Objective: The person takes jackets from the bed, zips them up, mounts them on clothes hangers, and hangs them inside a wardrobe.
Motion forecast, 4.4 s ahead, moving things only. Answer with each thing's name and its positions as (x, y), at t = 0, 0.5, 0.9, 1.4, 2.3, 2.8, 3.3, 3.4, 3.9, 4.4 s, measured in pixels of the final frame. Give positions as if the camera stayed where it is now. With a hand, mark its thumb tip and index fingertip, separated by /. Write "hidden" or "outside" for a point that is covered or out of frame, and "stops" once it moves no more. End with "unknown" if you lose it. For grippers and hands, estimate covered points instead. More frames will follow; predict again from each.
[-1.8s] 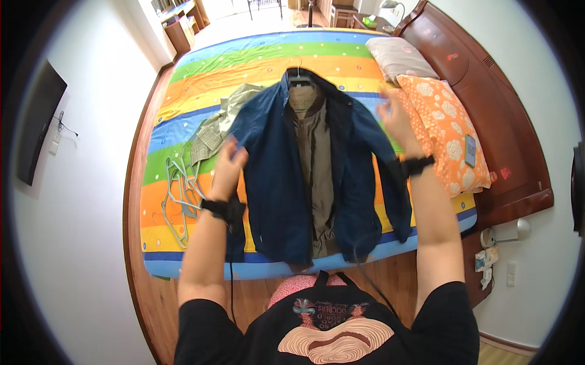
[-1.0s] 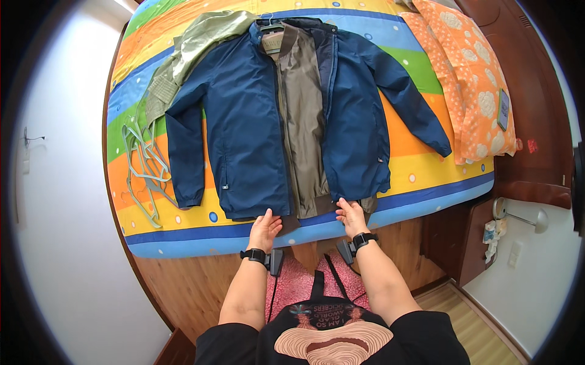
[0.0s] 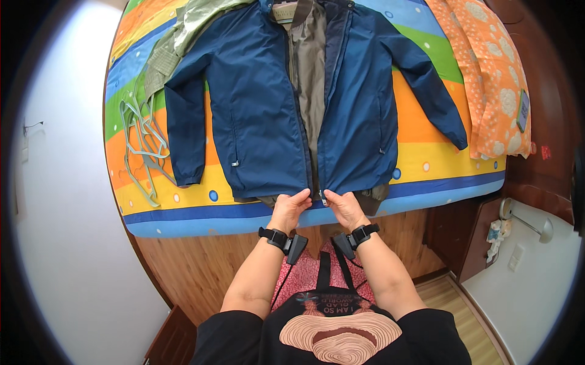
blue jacket over a brown jacket on a hanger: (303, 102) (302, 105) (302, 108) (302, 111) (299, 112) (297, 113) stops
left hand: (306, 190)/(306, 193) (308, 189)/(309, 191) (309, 187)/(310, 188) (306, 184)/(309, 190) (310, 185)/(313, 195) (315, 186)/(321, 197) (312, 185)/(318, 196) (312, 186)/(318, 199) (310, 184)/(313, 192) (310, 184)/(312, 190)
right hand: (326, 191)/(324, 193) (322, 191)/(319, 191) (325, 192)/(320, 192) (326, 191)/(326, 193) (322, 189)/(319, 187) (326, 188)/(330, 179) (320, 191)/(321, 183) (320, 193)/(319, 186) (321, 190)/(322, 181) (322, 194)/(321, 181)

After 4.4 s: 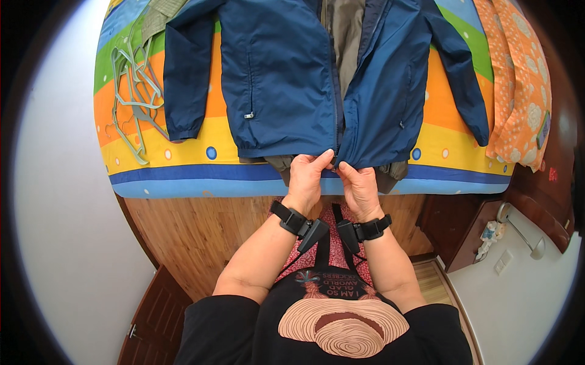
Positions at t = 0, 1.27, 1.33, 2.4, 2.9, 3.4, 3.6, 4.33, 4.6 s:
blue jacket over a brown jacket on a hanger: (324, 71) (322, 69) (322, 69) (320, 54) (317, 43) (315, 41) (314, 43) (321, 42) (322, 40)
left hand: (330, 151)/(331, 158) (329, 154)/(329, 170) (328, 155)/(329, 172) (329, 153)/(333, 166) (330, 151)/(337, 161) (329, 158)/(330, 167) (333, 162)/(329, 175) (328, 171)/(332, 178) (321, 176)/(325, 185)
right hand: (343, 164)/(344, 149) (341, 156)/(336, 160) (340, 154)/(335, 159) (343, 163)/(344, 147) (341, 155)/(345, 152) (337, 149)/(341, 148) (337, 153)/(341, 152) (346, 41)/(350, 39) (346, 2)/(350, 1)

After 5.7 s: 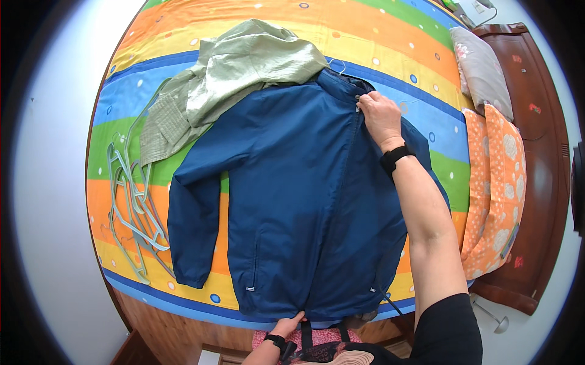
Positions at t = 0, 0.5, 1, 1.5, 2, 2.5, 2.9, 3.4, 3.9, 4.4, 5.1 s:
blue jacket over a brown jacket on a hanger: (315, 201) (314, 201) (313, 200) (313, 198) (312, 197) (314, 196) (314, 197) (314, 193) (312, 190) (308, 191) (391, 245)
left hand: (304, 312)/(305, 320) (304, 314)/(304, 323) (304, 312)/(305, 321) (304, 314)/(305, 323) (305, 314)/(306, 323) (306, 314)/(307, 322) (306, 313)/(307, 322) (306, 315)/(307, 324) (308, 315)/(309, 324) (308, 310)/(308, 319) (290, 316)/(291, 311)
right hand: (359, 105)/(362, 102) (373, 119)/(370, 108) (359, 116)/(358, 111) (351, 115)/(351, 110) (351, 117)/(352, 114) (354, 114)/(354, 99) (356, 116)/(356, 107) (354, 111)/(354, 98) (353, 93)/(351, 87) (368, 78)/(368, 74) unknown

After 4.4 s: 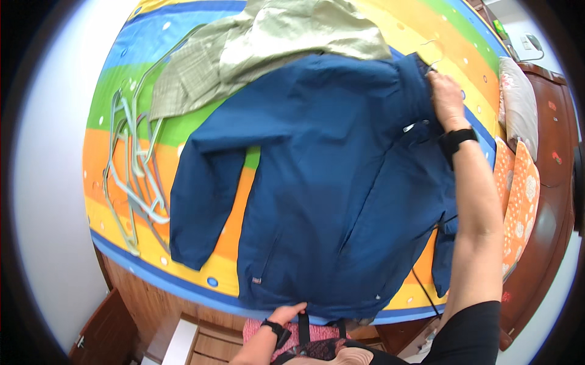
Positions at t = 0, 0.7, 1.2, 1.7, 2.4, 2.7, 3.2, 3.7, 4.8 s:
blue jacket over a brown jacket on a hanger: (340, 182) (463, 281) hidden hidden hidden hidden hidden hidden hidden
left hand: (306, 304)/(303, 312) (288, 308)/(288, 303) (260, 307)/(237, 275) unknown

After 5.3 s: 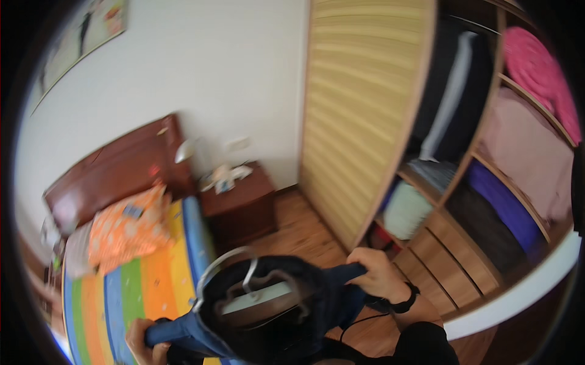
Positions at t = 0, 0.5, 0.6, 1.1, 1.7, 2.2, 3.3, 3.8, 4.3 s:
blue jacket over a brown jacket on a hanger: (265, 319) (392, 273) (407, 263) (412, 228) (437, 186) (453, 185) (461, 113) (468, 115) (479, 105)
left hand: (170, 334)/(160, 322) (329, 237)/(308, 230) (349, 219)/(328, 210) (374, 188)/(377, 179) (400, 119)/(405, 117) (477, 144)/(481, 135) (437, 128)/(443, 123) (439, 135)/(441, 132) (428, 139)/(433, 134)
right hand: (342, 282)/(350, 266) (446, 300)/(442, 282) (457, 303)/(451, 286) (453, 279)/(444, 262) (460, 225)/(458, 211) (468, 227)/(473, 216) (485, 72)/(485, 72) (484, 58)/(485, 59) (488, 43)/(489, 45)

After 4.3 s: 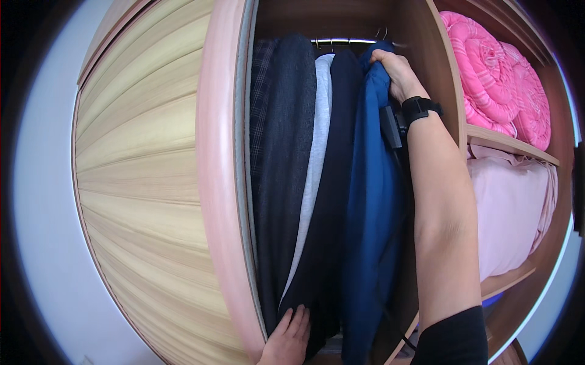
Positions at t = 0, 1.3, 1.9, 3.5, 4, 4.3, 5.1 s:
blue jacket over a brown jacket on a hanger: (373, 201) (359, 205) (361, 242) hidden hidden hidden hidden
bunch of dark jackets and a gray top: (306, 182) (288, 196) (294, 208) hidden hidden hidden hidden
left hand: (303, 340)/(305, 318) (305, 356)/(317, 341) outside/(363, 354) unknown
right hand: (370, 57)/(370, 61) (359, 159)/(351, 163) (341, 308)/(334, 298) unknown

